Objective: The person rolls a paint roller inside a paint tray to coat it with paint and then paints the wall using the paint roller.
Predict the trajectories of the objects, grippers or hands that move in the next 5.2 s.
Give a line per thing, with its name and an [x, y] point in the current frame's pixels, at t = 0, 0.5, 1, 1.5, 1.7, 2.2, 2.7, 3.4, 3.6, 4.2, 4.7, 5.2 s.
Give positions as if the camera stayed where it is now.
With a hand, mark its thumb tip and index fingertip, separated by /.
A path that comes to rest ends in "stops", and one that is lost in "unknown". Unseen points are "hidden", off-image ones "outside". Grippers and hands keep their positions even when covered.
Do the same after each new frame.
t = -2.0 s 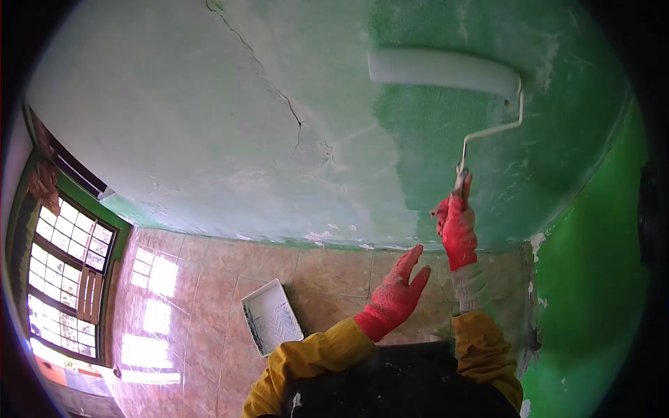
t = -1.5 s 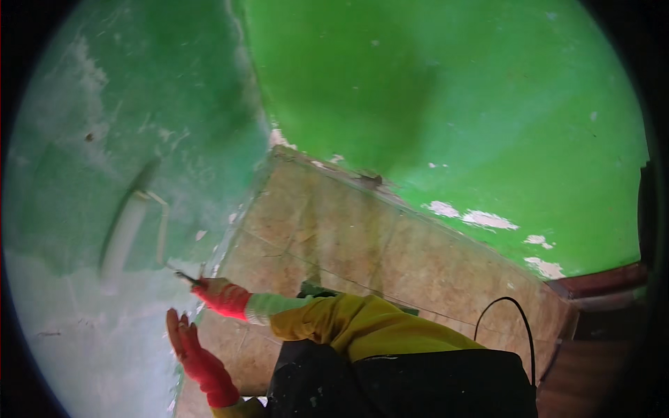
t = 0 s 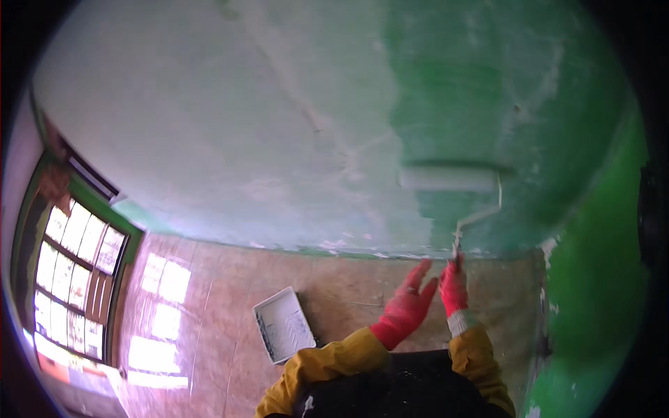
white paint roller: [450, 179] [453, 196] [456, 155] [445, 218] [448, 214] [450, 148] [441, 229] [442, 199] [439, 229] [439, 253] [451, 209] [442, 248]
left hand: [434, 282]/[426, 260] [448, 283]/[437, 263] [448, 282]/[439, 263] [446, 284]/[436, 263] [447, 283]/[437, 263] [440, 286]/[432, 268] [435, 286]/[430, 269] [433, 289]/[428, 272] [433, 290]/[429, 275] [425, 290]/[420, 275] [433, 291]/[429, 276] [433, 293]/[428, 279]
right hand: [447, 261]/[449, 258] [453, 278]/[449, 271] [469, 245]/[462, 248] [444, 288]/[444, 291] [446, 286]/[446, 292] [460, 242]/[451, 258] [440, 294]/[437, 300] [443, 274]/[438, 277] [441, 293]/[435, 305] [444, 290]/[439, 306] [456, 288]/[459, 283] [437, 302]/[439, 301]

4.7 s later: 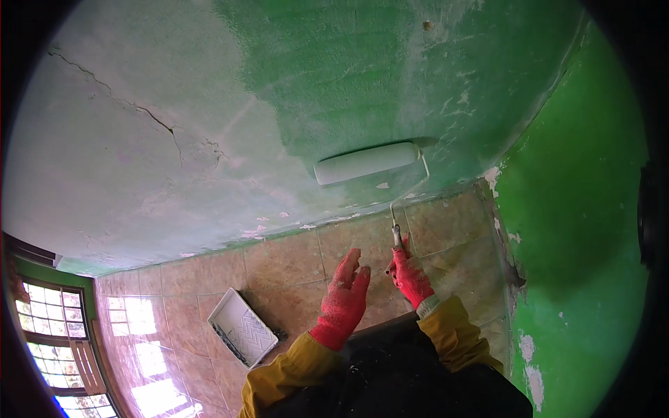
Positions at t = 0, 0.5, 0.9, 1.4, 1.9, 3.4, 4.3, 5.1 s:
white paint roller: [367, 163] [371, 204] [360, 164] [364, 202] [375, 213] [358, 78] [368, 56] [374, 78]
left hand: [366, 271]/[357, 253] [367, 272]/[358, 255] [369, 275]/[361, 257] [363, 275]/[354, 259] [361, 271]/[353, 257] [395, 242]/[376, 216] [448, 239]/[442, 192] [437, 261]/[422, 221]
right hand: [396, 251]/[399, 242] [382, 263]/[384, 261] [389, 253]/[387, 253] [378, 265]/[381, 267] [384, 251]/[384, 262] [375, 212]/[386, 189] [398, 180]/[402, 173] [406, 198]/[407, 191]

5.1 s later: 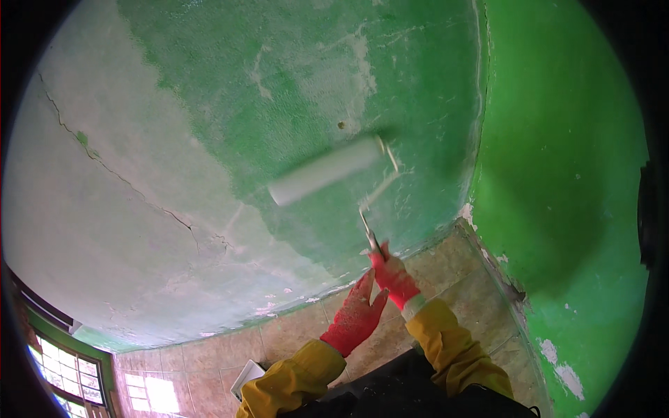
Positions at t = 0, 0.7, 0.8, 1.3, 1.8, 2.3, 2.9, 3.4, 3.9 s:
white paint roller: [325, 170] [351, 221] [343, 207] [325, 167] [375, 256] [360, 233] [364, 235] [351, 217] [364, 235]
left hand: [391, 295]/[376, 269] [377, 291]/[363, 269] unknown
right hand: [368, 256]/[372, 251] [382, 295]/[384, 285] [376, 287]/[381, 276] [374, 245]/[376, 240] [409, 316]/[406, 303] [394, 295]/[396, 290] [397, 297]/[397, 289] [391, 280]/[392, 276] [393, 292]/[396, 288]

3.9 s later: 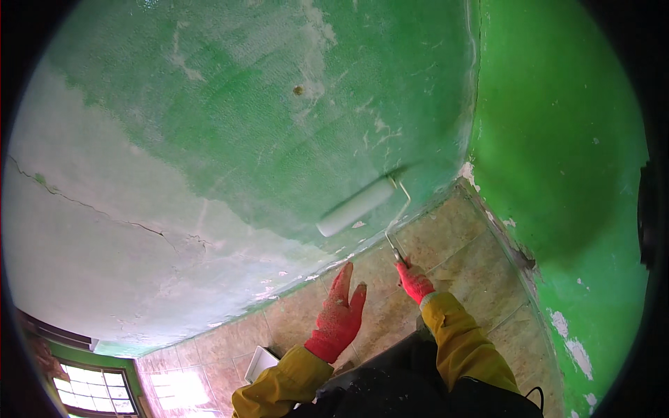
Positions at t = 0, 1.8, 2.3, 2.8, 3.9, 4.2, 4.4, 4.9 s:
white paint roller: [356, 207] [318, 157] [308, 142] [217, 27] [282, 81] [347, 178] [371, 221] [373, 221]
left hand: [362, 288]/[349, 265] [350, 240]/[343, 237] [375, 197]/[377, 203] [313, 77]/[319, 92] [353, 137]/[352, 151] [382, 250]/[376, 246] [385, 276]/[381, 270] [366, 284]/[363, 282]
right hand: [394, 268]/[397, 262] [376, 234]/[376, 243] [373, 239]/[372, 240] [322, 149]/[340, 112] [361, 188]/[374, 176] [411, 264]/[416, 254] [422, 282]/[423, 277] [405, 284]/[408, 273]

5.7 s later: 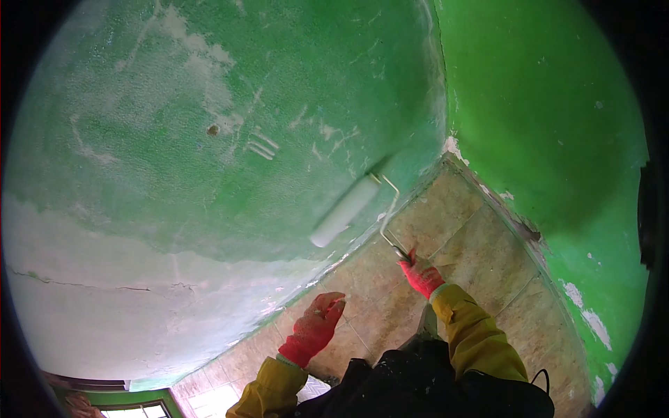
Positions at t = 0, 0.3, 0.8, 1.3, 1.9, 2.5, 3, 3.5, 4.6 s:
white paint roller: [345, 211] [381, 221] [297, 188] [238, 155] [94, 64] [162, 85] [167, 100] hidden [138, 85]
left hand: [341, 305]/[342, 298] [343, 307]/[343, 299] [345, 303]/[346, 293] [334, 301]/[335, 288] [227, 170]/[225, 150] [257, 167]/[291, 165] [160, 218]/[195, 197] [224, 187]/[264, 171] [157, 242]/[183, 220]
right hand: [402, 263]/[414, 247] [413, 272]/[415, 265] [377, 257]/[389, 236] [337, 236]/[355, 207] [237, 187]/[228, 159] [297, 195]/[315, 178] [281, 209]/[304, 209] [168, 116]/[203, 117] [254, 187]/[280, 192]

